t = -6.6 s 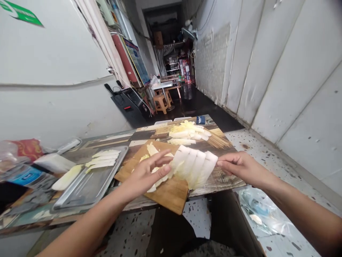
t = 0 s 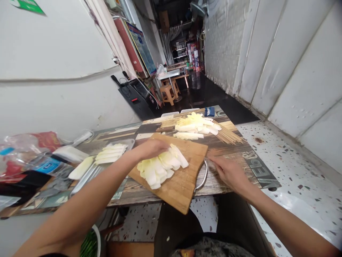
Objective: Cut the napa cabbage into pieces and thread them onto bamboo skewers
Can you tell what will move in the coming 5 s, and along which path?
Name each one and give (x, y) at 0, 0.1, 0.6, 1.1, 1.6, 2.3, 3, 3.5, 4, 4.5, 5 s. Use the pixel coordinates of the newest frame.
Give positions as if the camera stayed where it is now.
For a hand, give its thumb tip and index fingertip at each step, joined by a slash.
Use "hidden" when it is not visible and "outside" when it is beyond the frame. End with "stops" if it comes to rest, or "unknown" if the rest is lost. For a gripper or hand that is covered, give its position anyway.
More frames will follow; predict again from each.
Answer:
bamboo skewer: (227, 173) (228, 173) (230, 195) (238, 202) (242, 200) (251, 206) (261, 201) (267, 196) (273, 192) (261, 188) (226, 192)
napa cabbage leaf piece: hidden (166, 138) (175, 200) (178, 211) (182, 210) (183, 209) (192, 202) (198, 198) (198, 198) (196, 193) (195, 198)
left hand: (169, 148)/(171, 150) (166, 140)/(168, 142) (169, 180)/(174, 177) (170, 187)/(174, 190) (174, 188)/(178, 192) (181, 202)/(183, 197) (195, 208)/(196, 210) (194, 208)/(198, 210) (196, 207)/(199, 211) (197, 202)/(196, 206) (199, 200)/(198, 207)
right hand: (216, 163)/(207, 158) (218, 163)/(207, 156) (225, 198)/(207, 188) (227, 202)/(209, 192) (229, 201)/(210, 192) (238, 207)/(217, 197) (254, 211)/(229, 200) unknown

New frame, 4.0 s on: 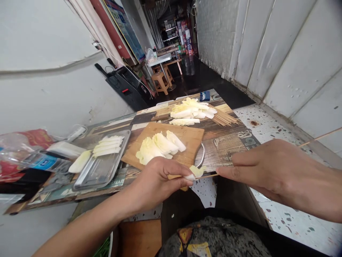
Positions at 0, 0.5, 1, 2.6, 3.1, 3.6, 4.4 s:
bamboo skewer: (265, 158) (254, 157) (221, 165) (227, 155) (237, 153) (251, 150) (258, 167)
napa cabbage leaf piece: (196, 173) (193, 169) (193, 174) (208, 165) (201, 195) (201, 156) (199, 158)
left hand: (194, 181)/(197, 184) (195, 177)/(194, 181) (196, 175)/(196, 181) (211, 162)/(209, 154) (193, 186)/(186, 185) (179, 169)/(188, 166) (180, 173)/(189, 171)
right hand: (236, 172)/(227, 179) (224, 170)/(212, 176) (215, 168)/(214, 178) (218, 157)/(221, 166) unknown

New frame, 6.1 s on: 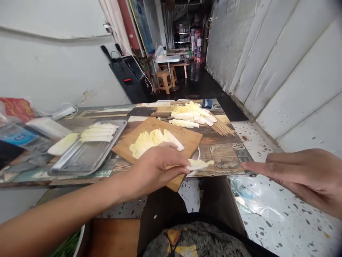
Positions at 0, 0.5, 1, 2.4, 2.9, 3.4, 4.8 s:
bamboo skewer: (267, 171) (271, 174) hidden (248, 173) (243, 176) hidden (267, 169)
napa cabbage leaf piece: (198, 165) (201, 166) (200, 176) (189, 186) (188, 194) (192, 185) (196, 181)
left hand: (190, 169)/(191, 173) (191, 173)/(194, 175) (195, 176)/(194, 179) (198, 181)/(197, 183) (199, 183)/(196, 187) (181, 168)/(180, 171) (194, 168)/(189, 173)
right hand: (271, 172)/(242, 161) (268, 178)/(235, 170) unknown

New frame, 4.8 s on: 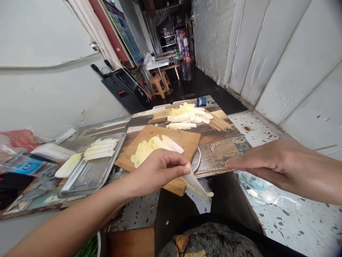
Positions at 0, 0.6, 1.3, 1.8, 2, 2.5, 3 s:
bamboo skewer: (262, 161) (254, 165) (247, 167) (247, 169) (240, 170) (223, 170) (243, 147)
napa cabbage leaf piece: (195, 183) (195, 174) (192, 187) (191, 196) (189, 195) (197, 185) (223, 147)
left hand: (191, 171)/(188, 176) (194, 177)/(190, 178) (199, 182)/(190, 183) (202, 186)/(192, 186) (203, 185)/(193, 186) (209, 172)/(204, 171) (180, 154)/(180, 153)
right hand: (242, 169)/(217, 166) (244, 172)/(217, 168) (244, 171)/(226, 168) (236, 174)/(226, 174) (231, 176)/(222, 177) (207, 174)/(218, 182) (242, 153)/(237, 155)

